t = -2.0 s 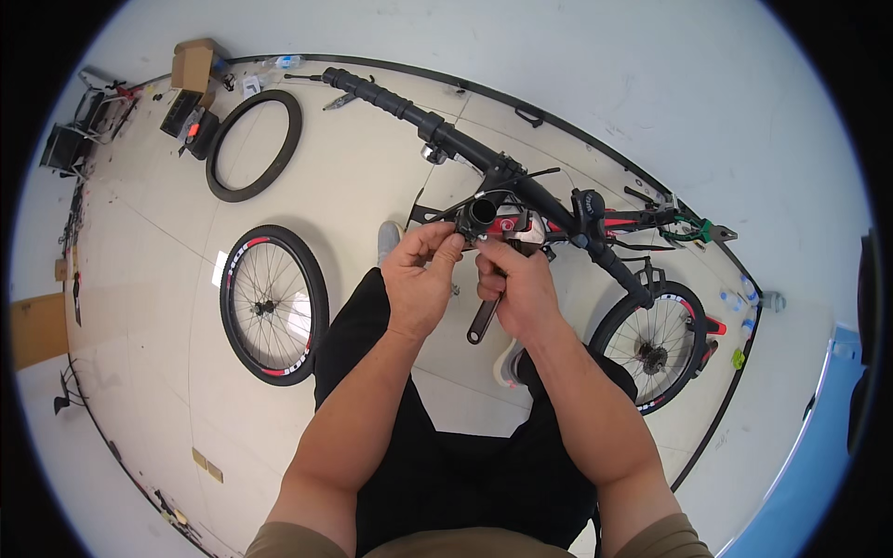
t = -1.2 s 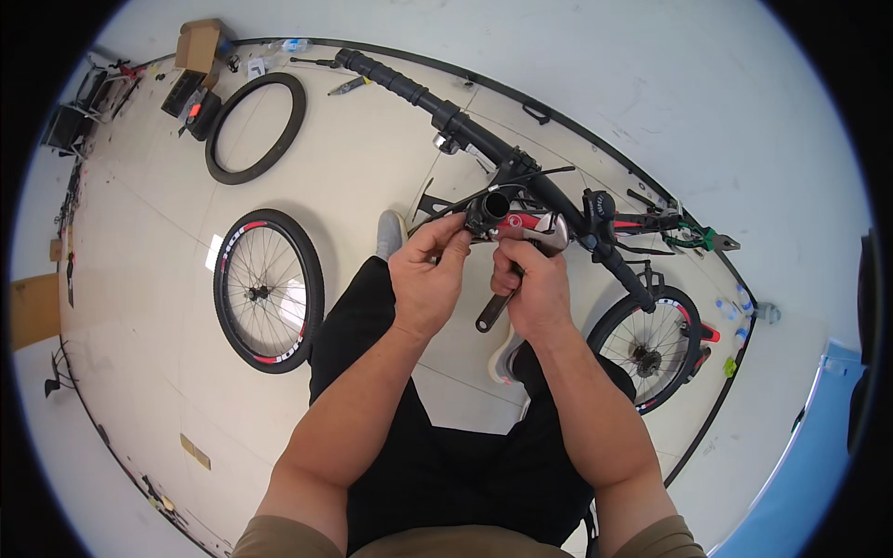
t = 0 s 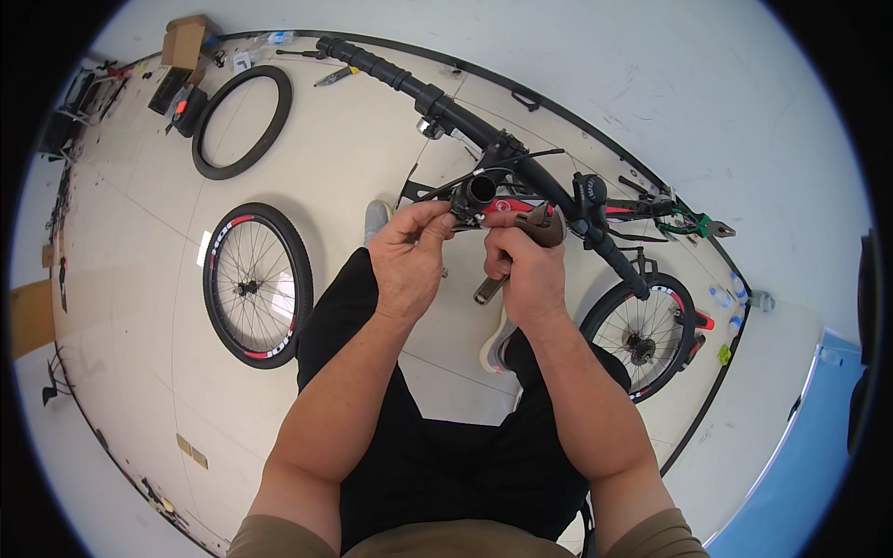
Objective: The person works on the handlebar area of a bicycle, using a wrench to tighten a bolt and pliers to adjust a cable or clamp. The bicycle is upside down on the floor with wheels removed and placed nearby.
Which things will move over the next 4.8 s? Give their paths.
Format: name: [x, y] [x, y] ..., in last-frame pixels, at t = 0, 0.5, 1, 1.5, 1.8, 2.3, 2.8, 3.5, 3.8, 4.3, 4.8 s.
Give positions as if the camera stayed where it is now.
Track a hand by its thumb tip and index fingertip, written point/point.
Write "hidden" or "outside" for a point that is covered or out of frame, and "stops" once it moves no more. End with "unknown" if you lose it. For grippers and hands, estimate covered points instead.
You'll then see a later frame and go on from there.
adjustable wrench: [518, 254] [511, 261] [507, 281] [499, 272] [499, 273] [504, 270] [503, 271] [507, 266] [486, 261] [480, 255] [471, 260]
right hand: [496, 235]/[489, 223] [494, 239]/[485, 226] [492, 259]/[480, 229] [482, 258]/[472, 228] [483, 258]/[470, 228] [490, 247]/[484, 221] [488, 247]/[481, 226] [496, 239]/[492, 222] [484, 223]/[481, 226] [469, 216]/[464, 224] [461, 217]/[454, 229]

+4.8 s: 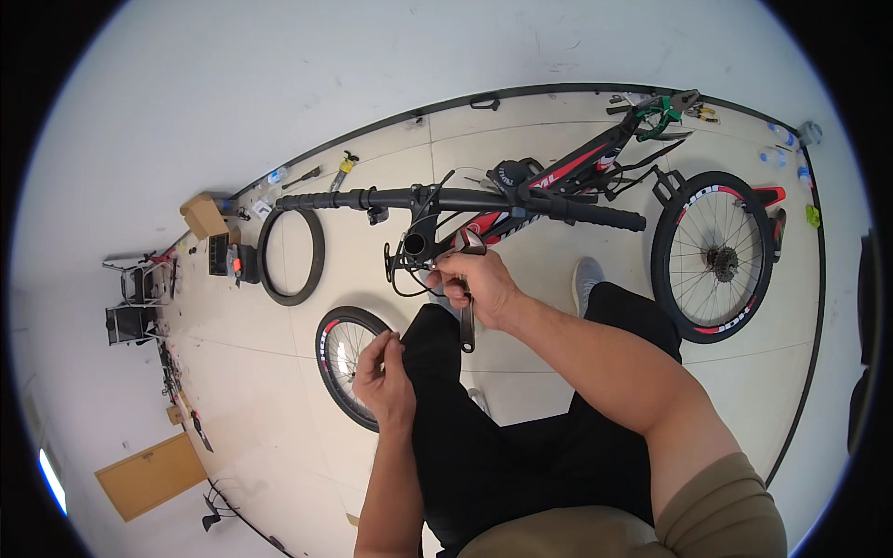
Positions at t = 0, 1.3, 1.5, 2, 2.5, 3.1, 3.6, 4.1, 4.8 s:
left hand: [392, 342]/[387, 332] [412, 320]/[407, 308] [426, 293]/[421, 284] [430, 290]/[407, 265] [416, 273]/[409, 262] [419, 275]/[410, 265] [419, 274]/[410, 264] [426, 275]/[412, 264] [437, 268]/[405, 258]
right hand: [440, 260]/[441, 271] [436, 261]/[436, 275] [437, 262]/[440, 276] [432, 270]/[436, 277] [436, 267]/[439, 273] [438, 266]/[445, 273] [438, 269]/[442, 275] [444, 261]/[447, 268] [448, 256]/[460, 267]

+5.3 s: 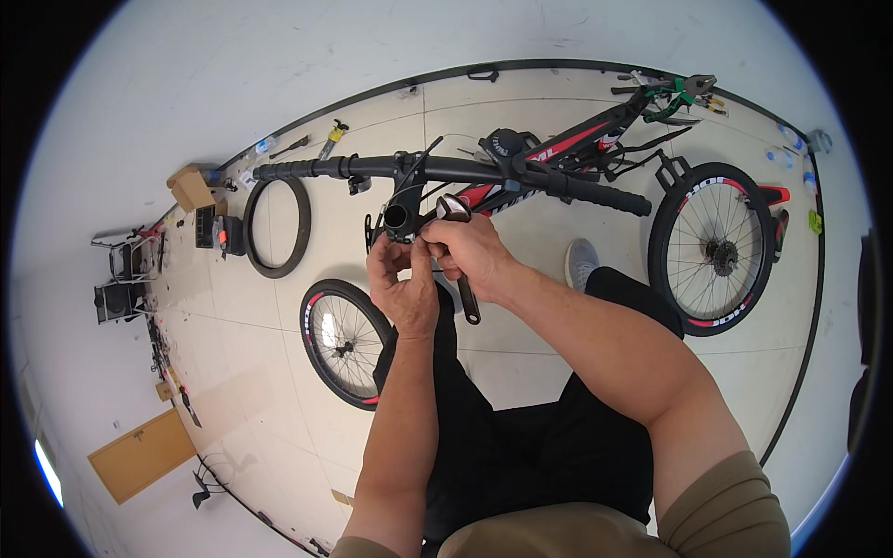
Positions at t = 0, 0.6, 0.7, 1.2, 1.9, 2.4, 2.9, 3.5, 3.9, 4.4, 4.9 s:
left hand: [420, 245]/[390, 233] [390, 241]/[399, 232] stops
right hand: [428, 235]/[441, 243] [419, 237]/[432, 248] [419, 237]/[429, 247] [422, 236]/[429, 248] [422, 240]/[430, 249] [420, 241]/[429, 248] [420, 239]/[431, 252] [418, 240]/[425, 250] [421, 243]/[428, 248] [420, 240]/[426, 244] [419, 239]/[422, 251]

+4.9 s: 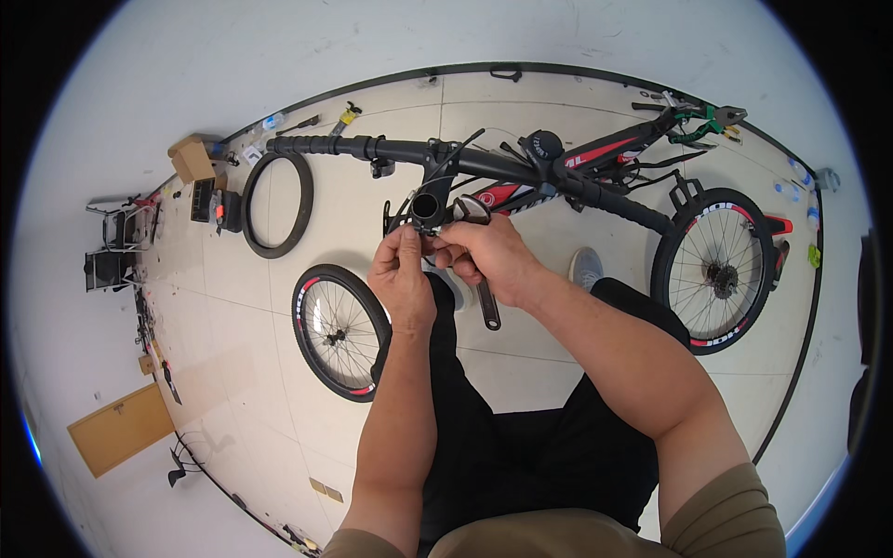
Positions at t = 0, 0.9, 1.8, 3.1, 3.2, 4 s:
adjustable wrench: [479, 262] [479, 256] [482, 254] [485, 256] [485, 254] [544, 352]
small metal bolt: [426, 234] [426, 232] [428, 233] [415, 233] [414, 235] [478, 314]
left hand: [407, 232]/[416, 225] [409, 231]/[419, 226] [409, 230]/[418, 227] [390, 232]/[404, 234] [390, 234]/[404, 236] [468, 311]/[466, 312]
right hand: [440, 232]/[442, 245] [441, 234]/[447, 239] [446, 236]/[448, 239] [457, 226]/[456, 232] [457, 226]/[457, 231] [520, 325]/[522, 322]

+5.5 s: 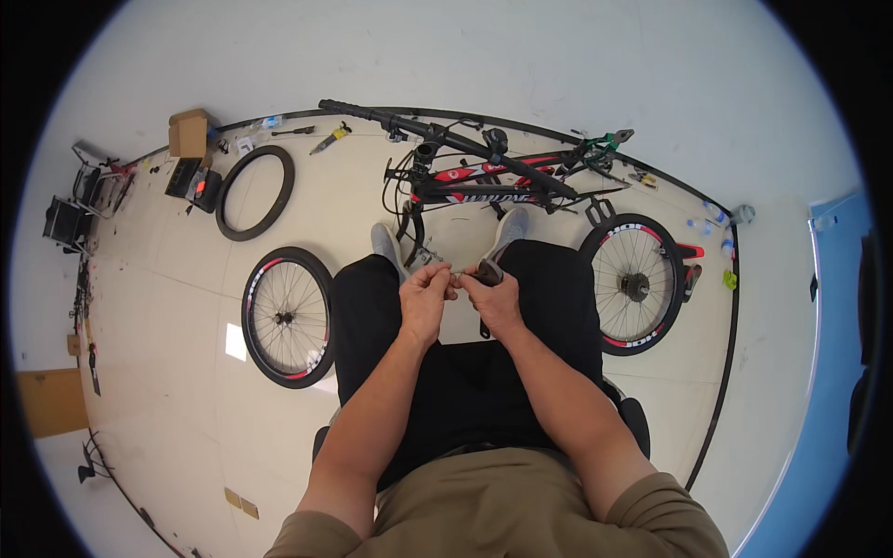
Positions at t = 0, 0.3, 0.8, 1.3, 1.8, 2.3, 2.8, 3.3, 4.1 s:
adjustable wrench: [488, 296] [487, 298] [476, 298] [473, 346] [504, 352] [508, 349] [507, 353] [505, 351] [514, 345]
small metal bolt: [455, 275] [454, 279] [442, 292] [440, 331] [467, 344] stops
left hand: [446, 269]/[451, 267] [445, 272]/[449, 268] [432, 285]/[435, 279] [428, 325]/[427, 319] [455, 337]/[451, 335] [455, 336]/[453, 339] [457, 339]/[454, 333] [459, 339]/[455, 338] [461, 344]/[455, 343]
right hand: [464, 276]/[464, 276] [462, 279]/[463, 279] [453, 299]/[455, 289] [459, 345]/[452, 326] [479, 353]/[476, 338] stops

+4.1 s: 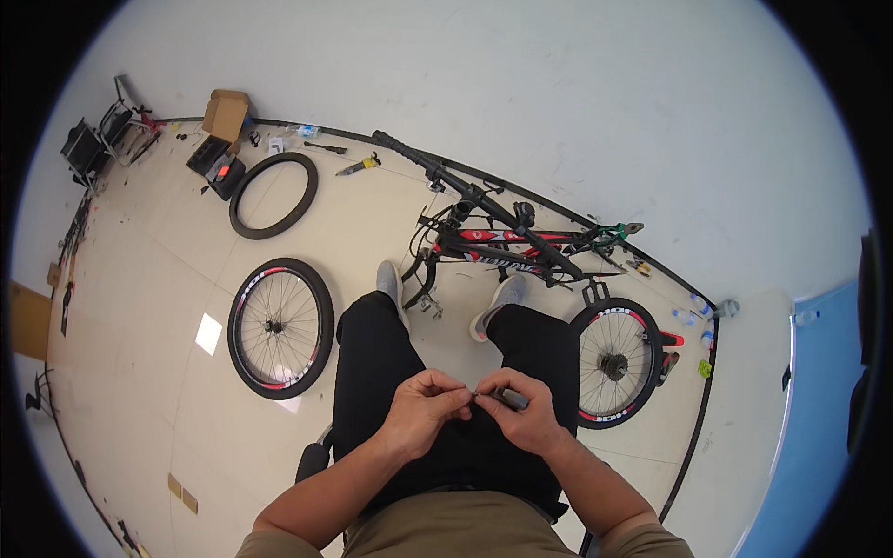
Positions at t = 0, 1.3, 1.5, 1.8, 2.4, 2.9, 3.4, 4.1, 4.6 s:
adjustable wrench: [512, 399] [522, 383] [524, 385] [523, 388] [521, 393] [522, 394] [522, 399] [519, 399] [515, 393]
left hand: [463, 391]/[458, 388] [467, 392]/[468, 390] [466, 396]/[466, 392] [466, 396]/[468, 387] [467, 392]/[471, 402] stops
right hand: [480, 400]/[484, 392] [490, 390]/[489, 381] [490, 393]/[490, 384] [489, 395]/[489, 387] [488, 400]/[488, 392] [486, 400]/[490, 392] [493, 401]/[489, 391] [498, 402]/[487, 395] [482, 399]/[484, 390]

